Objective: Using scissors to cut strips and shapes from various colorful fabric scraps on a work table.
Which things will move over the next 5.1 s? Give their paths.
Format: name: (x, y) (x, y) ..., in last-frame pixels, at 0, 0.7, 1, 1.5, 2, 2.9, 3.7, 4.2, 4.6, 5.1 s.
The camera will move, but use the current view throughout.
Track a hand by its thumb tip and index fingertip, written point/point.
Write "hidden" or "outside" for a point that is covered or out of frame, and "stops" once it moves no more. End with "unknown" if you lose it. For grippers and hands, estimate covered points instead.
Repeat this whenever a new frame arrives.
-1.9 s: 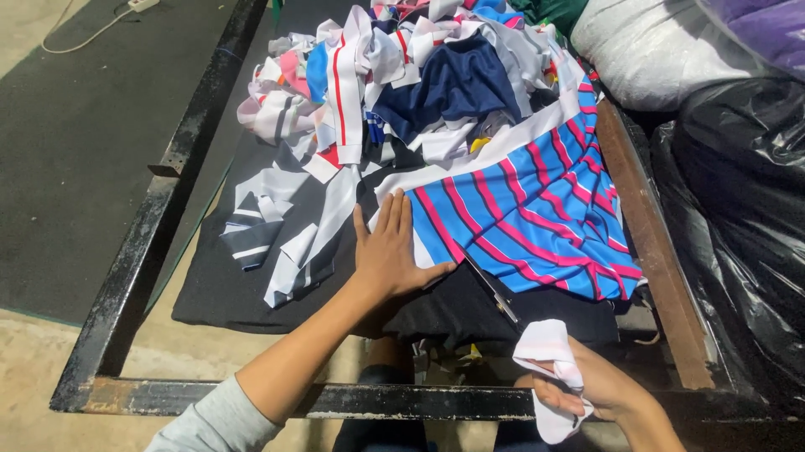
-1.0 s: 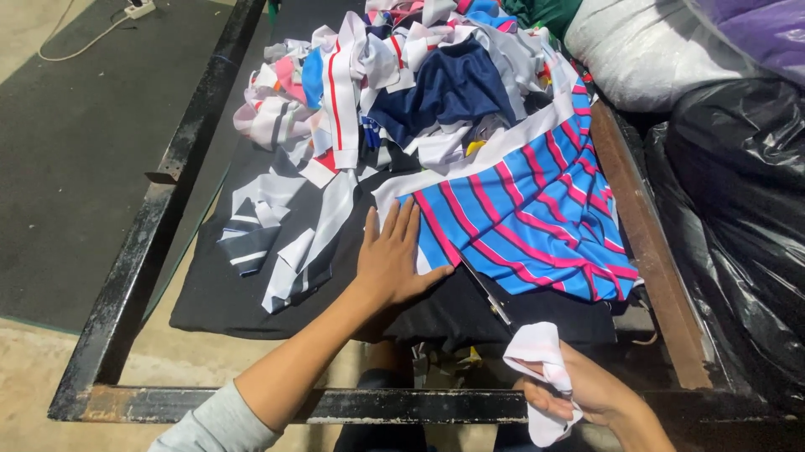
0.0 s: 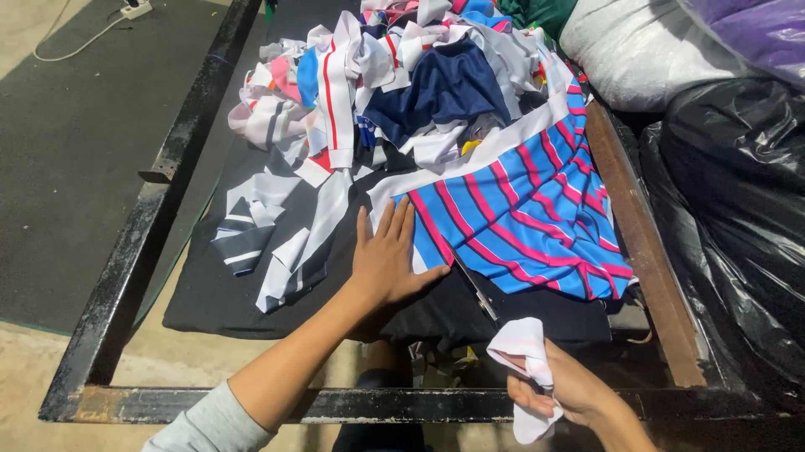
scissors with cloth-wrapped handle: (491, 311) (486, 307) (482, 300) (479, 298) (473, 290) (465, 276) (461, 269) (457, 262) (455, 258) (481, 293)
left hand: (449, 267)/(412, 203) (448, 269)/(411, 203) (448, 269)/(411, 203) (448, 270)/(411, 204) (448, 271)/(410, 204) (447, 271)/(410, 204) (447, 271)/(409, 204) (446, 272)/(410, 204) (447, 275)/(409, 210) (395, 240)/(405, 205)
right hand: (505, 353)/(510, 381) (496, 345)/(507, 365) (496, 348)/(508, 376) (489, 342)/(499, 346) (487, 337)/(488, 345) (474, 311)/(473, 314) (466, 298)/(468, 311) (460, 291)/(465, 310) (456, 278)/(474, 305) (495, 327)/(501, 351)

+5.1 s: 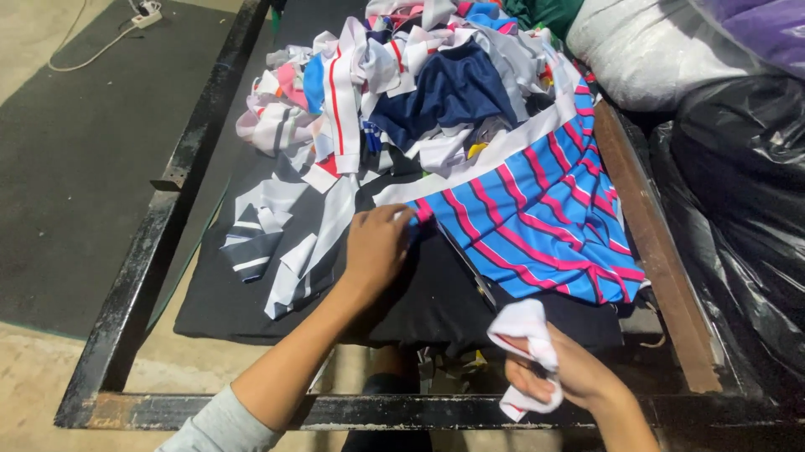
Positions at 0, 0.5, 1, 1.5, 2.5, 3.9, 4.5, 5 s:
scissors with cloth-wrapped handle: (491, 299) (538, 236) (545, 235) (590, 241) (517, 311) (488, 290) (483, 290) (480, 286)
left hand: (404, 245)/(414, 210) (441, 258)/(425, 219) (384, 208)/(381, 183) (422, 254)/(425, 239) (447, 284)/(438, 233) (445, 291)/(435, 238) stops
right hand: (506, 334)/(511, 358) (522, 281)/(509, 272) (516, 291)/(503, 279) (552, 285)/(548, 278) (540, 342)/(563, 383) (508, 320)/(518, 342) (494, 327)/(508, 347) (495, 324)/(503, 342)

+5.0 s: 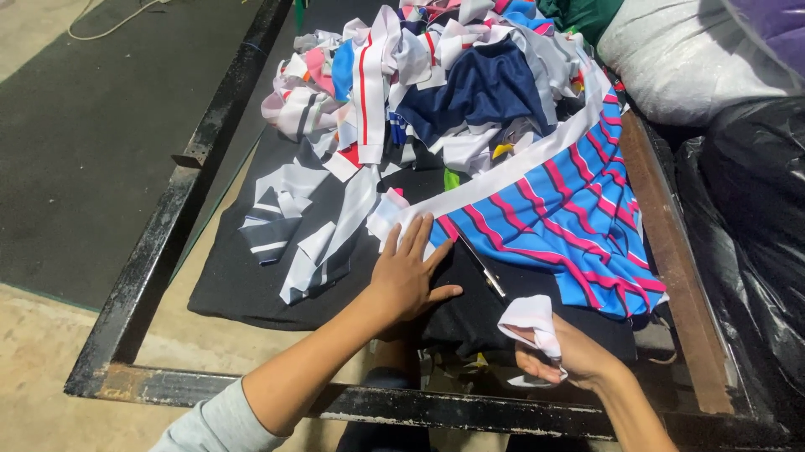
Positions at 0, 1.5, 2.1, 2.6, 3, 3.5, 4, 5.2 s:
scissors with cloth-wrapped handle: (496, 288) (477, 263) (471, 252) (459, 238) (481, 253) (545, 261) (549, 258) (621, 263)
blue and pink striped fabric: (561, 218) (561, 218) (561, 218) (561, 218) (561, 218) (570, 221) (559, 217) (531, 195)
small white, blue and pink fabric offcut: hidden hidden hidden (401, 216) (405, 215) (357, 195) stops
left hand: (460, 289)/(453, 237) (463, 289)/(449, 242) (463, 288)/(449, 241) (463, 288)/(449, 241) (459, 280)/(437, 231) (499, 301)/(509, 258) (465, 255)/(460, 209) (424, 217)/(413, 181)
right hand: (509, 327)/(516, 346) (490, 300)/(485, 302) (485, 286)/(483, 286) (466, 272)/(468, 278) (491, 299)/(493, 315) (528, 318)/(518, 331) (527, 327)/(518, 324) (559, 330)/(541, 314)

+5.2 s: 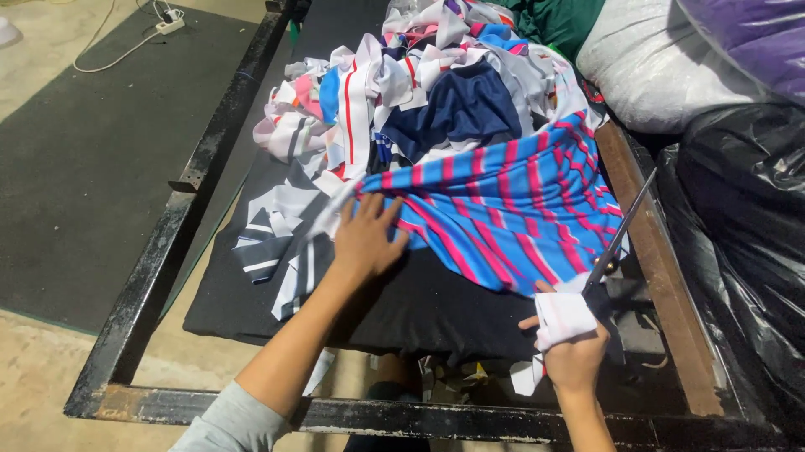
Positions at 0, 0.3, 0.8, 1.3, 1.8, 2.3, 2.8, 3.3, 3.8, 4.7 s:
scissors with cloth-wrapped handle: (601, 270) (580, 267) (571, 263) (539, 272) (632, 285) (559, 267) (547, 266) (556, 271) (570, 276) (577, 274)
blue and pink striped fabric: (516, 207) (510, 212) (512, 210) (498, 237) (502, 235) (499, 228) (503, 222) (498, 216) stops
left hand: (412, 232)/(402, 198) (454, 261)/(455, 229) (430, 248)/(430, 238) (455, 280)/(447, 241) (432, 238)/(406, 186) (461, 271)/(442, 222) (474, 341)/(475, 293) (471, 282)/(458, 282) (465, 268)/(444, 282) (451, 266)/(456, 255)
right hand: (546, 338)/(528, 322) (541, 331)/(532, 285) (532, 327)/(521, 310) (505, 335)/(508, 319) (546, 329)/(560, 320) (515, 324)/(507, 296) (511, 331)/(502, 296) (512, 333)/(507, 296) (515, 330)/(518, 302) (523, 333)/(515, 310)

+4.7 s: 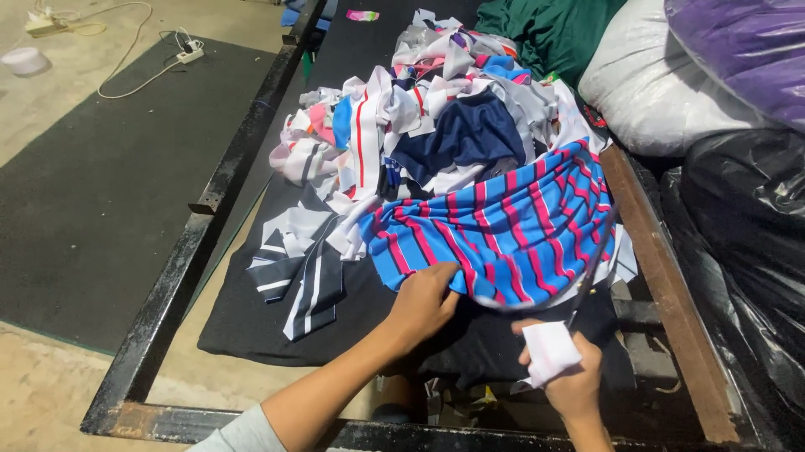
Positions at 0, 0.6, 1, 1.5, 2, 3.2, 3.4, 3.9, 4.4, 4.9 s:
scissors with cloth-wrapped handle: (582, 295) (549, 296) (536, 300) (523, 313) (554, 297) (544, 300) (536, 296) (536, 302) (546, 307) (592, 291)
blue and pink striped fabric: (506, 232) (504, 234) (507, 235) (504, 244) stops
left hand: (458, 286)/(463, 275) (471, 306)/(455, 319) (486, 322)/(508, 310) (457, 279)/(434, 232) (446, 265)/(430, 232) (453, 283)/(441, 236) (446, 268)/(437, 229) (441, 260)/(425, 222) (447, 287)/(451, 271) (436, 275)/(431, 249)
right hand: (530, 355)/(522, 331) (507, 349)/(500, 337) (504, 349)/(503, 345) (503, 366)/(497, 374) (522, 336)/(495, 333) (509, 364)/(498, 342) (505, 358)/(495, 332) (504, 372)/(504, 349) (518, 351)/(505, 320) (536, 353)/(544, 351)

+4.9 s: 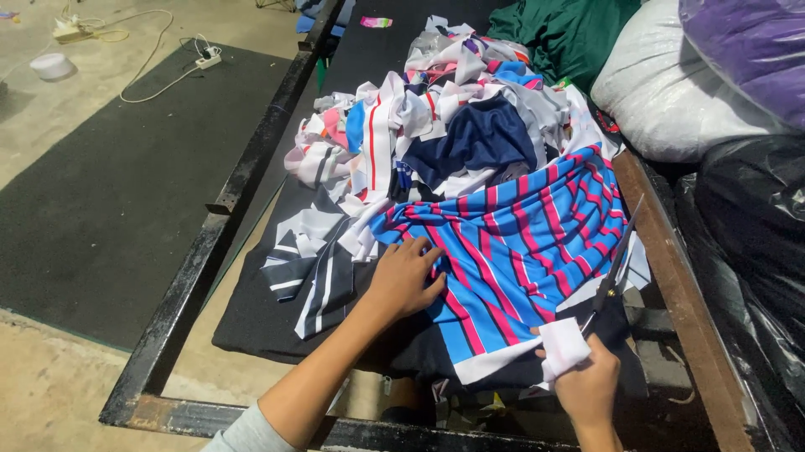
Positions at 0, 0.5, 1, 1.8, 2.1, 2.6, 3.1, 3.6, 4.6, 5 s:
scissors with cloth-wrapped handle: (604, 294) (616, 294) (589, 301) (533, 307) (510, 321) (546, 307) (518, 316) (545, 312) (498, 177) (511, 203)
blue and pink striped fabric: (518, 251) (517, 248) (523, 249) (520, 251) (518, 253) (521, 257) (516, 259) (517, 260) (531, 269) (514, 266)
left hand: (446, 275)/(441, 250) (466, 300)/(461, 242) (484, 336)/(486, 278) (470, 291)/(448, 232) (468, 291)/(448, 233) (481, 317)/(471, 258) (459, 268)/(436, 226) (468, 288)/(447, 229) (477, 321)/(479, 263) (450, 283)/(427, 225)
right hand: (546, 355)/(555, 354) (546, 356)/(558, 351) (530, 352)/(535, 338) (504, 369)/(499, 338) (486, 395)/(480, 351) (509, 359)/(502, 329) (497, 382)/(488, 350) (519, 352)/(502, 339) (490, 217)/(489, 210) (494, 262)/(489, 251)

